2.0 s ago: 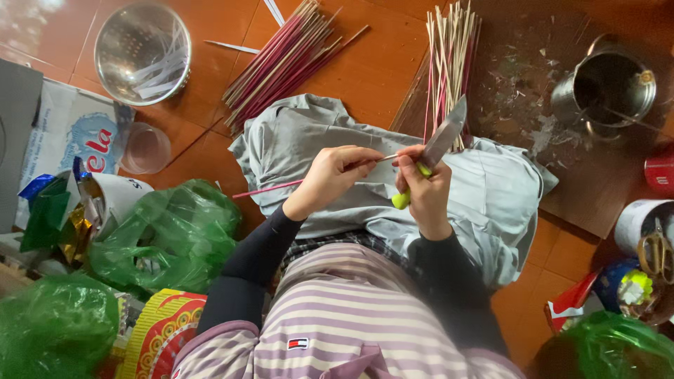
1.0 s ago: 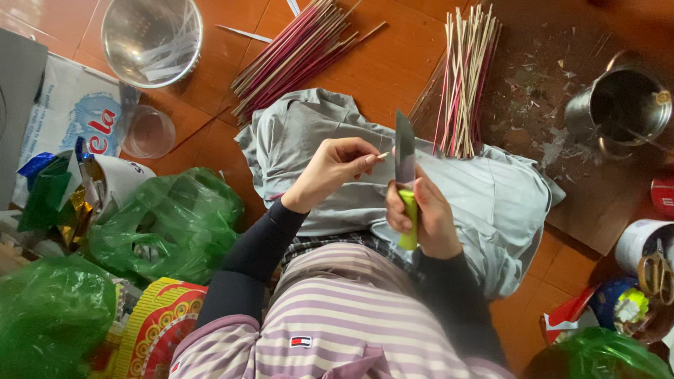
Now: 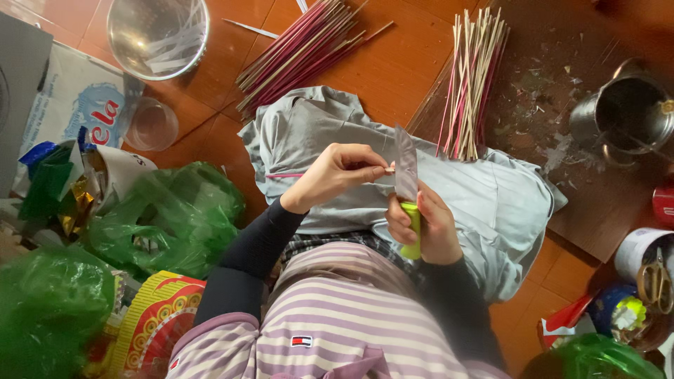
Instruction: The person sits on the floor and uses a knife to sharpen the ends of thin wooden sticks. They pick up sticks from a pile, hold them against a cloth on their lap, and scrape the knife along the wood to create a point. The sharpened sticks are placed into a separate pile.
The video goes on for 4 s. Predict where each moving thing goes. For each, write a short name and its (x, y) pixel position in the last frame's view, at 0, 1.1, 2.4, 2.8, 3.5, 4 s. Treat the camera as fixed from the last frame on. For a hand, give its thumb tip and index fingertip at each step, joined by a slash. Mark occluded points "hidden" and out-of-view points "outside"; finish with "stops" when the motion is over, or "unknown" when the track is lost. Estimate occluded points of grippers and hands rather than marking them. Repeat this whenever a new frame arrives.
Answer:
knife with lime-green handle: (408, 195) (410, 201) (403, 193) (422, 194) (439, 193) (430, 183)
pink-dyed wooden stick: (331, 173) (312, 166) (326, 178) (336, 179) (381, 184) (386, 183)
left hand: (381, 172)/(386, 173) (389, 186)/(392, 179) (387, 196)/(385, 191) (382, 194)/(387, 189) (391, 193)/(399, 191) (393, 191)/(399, 189)
right hand: (424, 189)/(389, 176) (426, 201)/(401, 180) (417, 201)/(392, 170) (438, 196)/(407, 172) (455, 197)/(429, 160) (434, 178)/(411, 158)

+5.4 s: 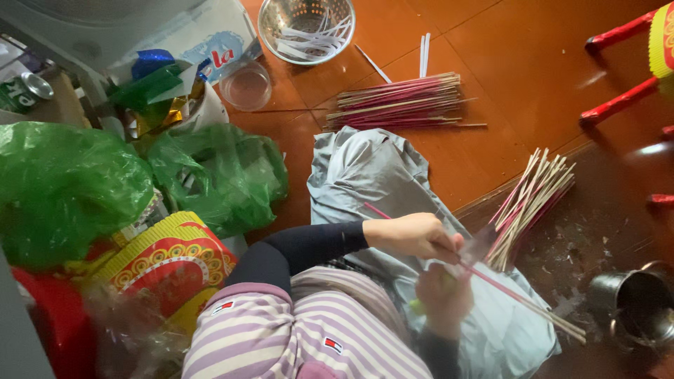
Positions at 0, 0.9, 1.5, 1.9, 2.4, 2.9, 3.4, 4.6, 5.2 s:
knife with lime-green handle: (459, 266) (459, 267) (454, 266) (474, 274) (451, 267) (454, 263) (449, 264) (391, 271) (386, 267)
pink-dyed wooden stick: (474, 271) (520, 294) (537, 295) (564, 315) (565, 317) (575, 317) (571, 322) (525, 236) (529, 219)
left hand: (451, 264)/(450, 263) (444, 258)/(443, 260) (448, 260)/(449, 260) (445, 257)/(451, 259) (445, 260)/(445, 260) (448, 256)/(448, 257) (445, 255)/(443, 255) (453, 264)/(456, 242) (466, 233)/(465, 228)
right hand: (464, 268)/(458, 242) (477, 271)/(457, 245) (472, 269)/(455, 239) (494, 283)/(471, 247) (469, 273)/(450, 239) (472, 271)/(452, 235) (468, 269)/(450, 235) (407, 245)/(384, 253) (395, 209)/(371, 218)

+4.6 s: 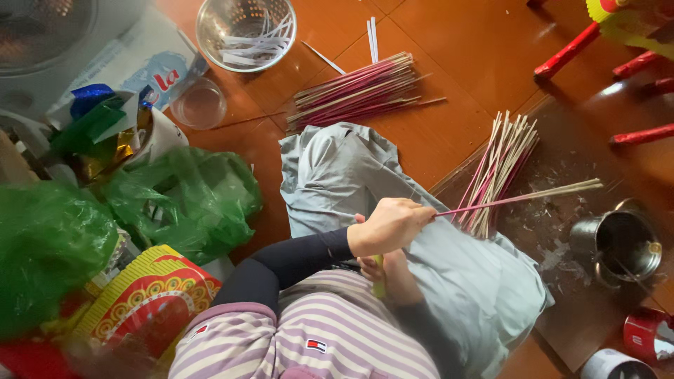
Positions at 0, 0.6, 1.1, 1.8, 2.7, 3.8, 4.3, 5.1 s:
knife with lime-green handle: (378, 263) (372, 260) (422, 229) (479, 208) (475, 204) (477, 217) (512, 232) (473, 243)
pink-dyed wooden stick: (495, 203) (494, 186) (443, 126) hidden hidden hidden hidden hidden
plain wooden stick: hidden hidden hidden hidden hidden (390, 129) (431, 204) (362, 221)
left hand: (431, 245)/(431, 223) (434, 213)/(432, 208) (431, 156)/(440, 159) (362, 110)/(362, 97) (364, 114)/(363, 112) (366, 130)/(374, 128) (379, 198)/(387, 193) (420, 227)/(424, 227)
right hand: (388, 235)/(368, 247) (370, 202)/(349, 215) (426, 222)/(403, 210) (473, 208)/(479, 215) (464, 208)/(470, 214) (466, 213)/(470, 202) (501, 219)/(499, 221) (448, 237)/(449, 229)

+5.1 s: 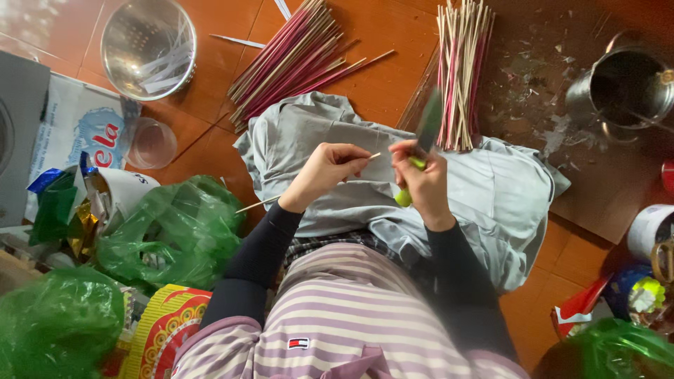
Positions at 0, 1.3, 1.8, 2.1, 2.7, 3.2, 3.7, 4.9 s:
knife with lime-green handle: (420, 152) (384, 175) (382, 176) (384, 169) (385, 166) (385, 163) (384, 164) (386, 173)
plain wooden stick: (307, 184) (305, 179) (312, 182) (324, 186) (333, 188) (332, 188) (333, 188) (319, 180)
left hand: (365, 162)/(371, 160) (356, 159)/(361, 155) (356, 154)/(364, 156) (351, 154)/(367, 152) (353, 157)/(364, 151) (351, 154)/(367, 150) (352, 154)/(367, 150) (355, 158)/(365, 150)
right hand: (394, 158)/(392, 150) (398, 166)/(371, 150) (395, 164)/(368, 158) (398, 158)/(372, 148) (397, 156)/(374, 142) (396, 152)/(374, 139) (396, 153)/(372, 140) (398, 161)/(374, 150)

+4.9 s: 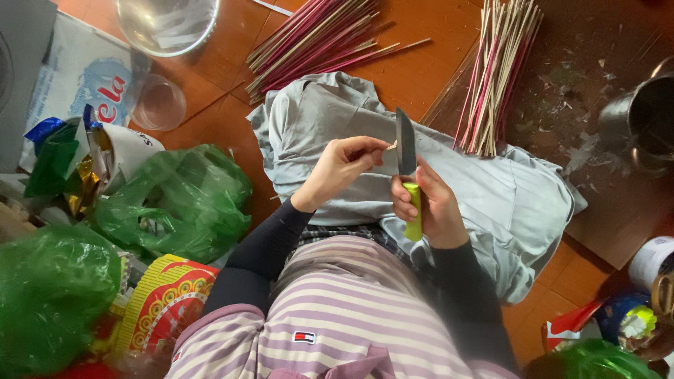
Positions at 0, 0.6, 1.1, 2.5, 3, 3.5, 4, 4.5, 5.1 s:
knife with lime-green handle: (408, 176) (404, 179) (405, 184) (398, 176) (396, 174) (400, 173) (421, 167) (417, 174) (412, 174)
plain wooden stick: (334, 172) (328, 165) (321, 171) (330, 184) (344, 180) (373, 170) (423, 154) (462, 144) (489, 135)
left hand: (375, 155)/(387, 147) (385, 157)/(387, 152) (381, 165)/(387, 163) (388, 173)/(385, 178) (391, 164)/(383, 180) (394, 164)/(388, 179) (385, 167)/(385, 172) (388, 166)/(391, 168) (393, 166)/(397, 168)
right hand: (422, 166)/(398, 150) (421, 170)/(394, 156) (419, 168)/(393, 161) (411, 167)/(387, 154) (407, 160)/(381, 155) (415, 164)/(388, 156) (433, 161)/(406, 143) (436, 162)/(412, 140) (425, 162)/(400, 146)

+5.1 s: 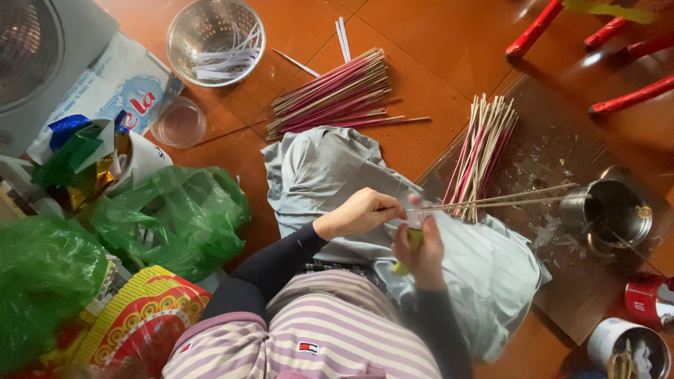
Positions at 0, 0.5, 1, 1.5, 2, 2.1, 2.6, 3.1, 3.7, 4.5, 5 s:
knife with lime-green handle: (415, 224) (419, 219) (384, 237) (364, 242) (351, 252) (366, 239) (468, 216) (485, 213) (489, 196) (428, 225) (441, 208)
plain wooden stick: (487, 202) (504, 202) (474, 214) (447, 190) (401, 147) (369, 116) (484, 148) hidden hidden hidden hidden
pink-dyed wooden stick: (363, 124) (363, 124) (363, 124) (363, 124) (363, 124) (363, 124) (363, 124) (362, 136) (358, 117) (342, 202) (345, 209)
left hand: (402, 213)/(404, 216) (396, 213)/(400, 219) (403, 211)/(411, 192) (395, 213)/(398, 207) (395, 175)/(399, 180) (379, 146)/(383, 144) (411, 157)/(412, 149) (414, 131)/(415, 123) (414, 94)/(420, 87) (403, 197)/(406, 202) (399, 196)/(405, 203)
right hand: (428, 216)/(407, 198) (434, 217)/(410, 200) (388, 218)/(378, 230) (365, 226)/(360, 243) (355, 232)/(338, 236) (376, 222)/(350, 224) (459, 221)/(456, 218) (480, 219)/(484, 223) (481, 198)/(487, 204) (443, 226)/(424, 198) (447, 206)/(443, 180)

